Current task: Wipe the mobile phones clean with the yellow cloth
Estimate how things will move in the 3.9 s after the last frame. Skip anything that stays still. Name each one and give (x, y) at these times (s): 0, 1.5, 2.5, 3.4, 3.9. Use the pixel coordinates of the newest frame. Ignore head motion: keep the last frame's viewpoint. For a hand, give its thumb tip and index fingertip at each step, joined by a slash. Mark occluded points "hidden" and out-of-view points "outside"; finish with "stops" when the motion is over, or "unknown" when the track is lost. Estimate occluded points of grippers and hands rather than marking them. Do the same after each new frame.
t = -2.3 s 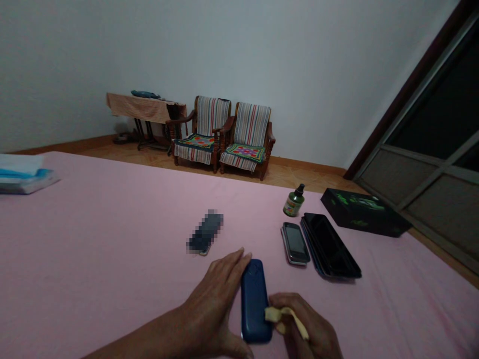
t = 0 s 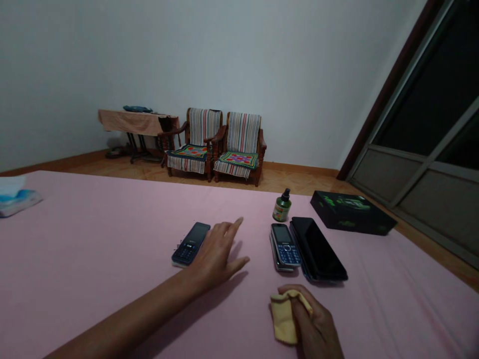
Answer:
yellow cloth: (285, 314) (249, 268) (227, 307) (243, 305) (230, 312)
black keypad phone: (191, 243) (230, 287) (235, 277) (236, 284) (231, 268)
left hand: (242, 257)/(243, 220) (217, 318)/(217, 296) (224, 320)/(224, 287) (221, 316)/(227, 295) (223, 294)/(230, 286)
right hand: (290, 291)/(280, 295) (252, 272)/(236, 252) (241, 330)/(215, 304) (247, 322)/(234, 292) (235, 329)/(221, 296)

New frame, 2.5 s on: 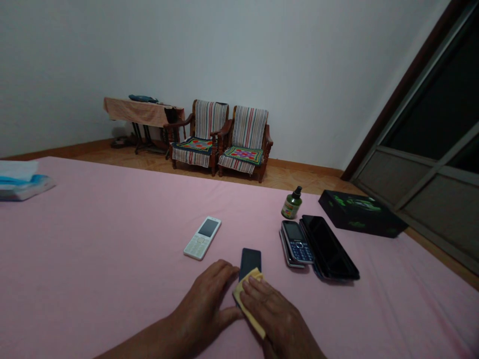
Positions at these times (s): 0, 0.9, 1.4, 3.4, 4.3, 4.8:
yellow cloth: (247, 297) (265, 296) (253, 302) (272, 261) (266, 258) (279, 257)
black keypad phone: (249, 269) (250, 277) (247, 260) (248, 252) (243, 266) (251, 262)
left hand: (244, 310)/(245, 278) (242, 306)/(247, 286) (246, 285)/(251, 278) (237, 276)/(229, 255) (231, 265)/(228, 274) (235, 268)/(236, 265)
right hand: (261, 320)/(237, 294) (268, 313)/(256, 283) (259, 318)/(245, 286) (263, 263)/(252, 253) (267, 266)/(262, 244) (270, 261)/(261, 248)

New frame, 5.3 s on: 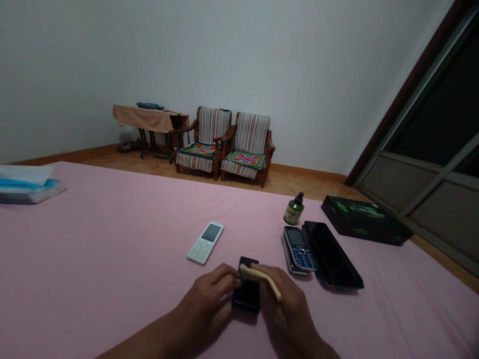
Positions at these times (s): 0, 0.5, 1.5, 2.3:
yellow cloth: (262, 278) (250, 271) (270, 260) (275, 268)
black keypad phone: (247, 286) (249, 292) (247, 274) (248, 264)
left hand: (236, 297)/(245, 296) (242, 321)/(244, 311) (243, 305)/(249, 276) (247, 302)/(263, 296)
right hand: (261, 284)/(250, 267) (257, 274)/(243, 255) (274, 257)/(269, 240) (246, 269)/(245, 258)

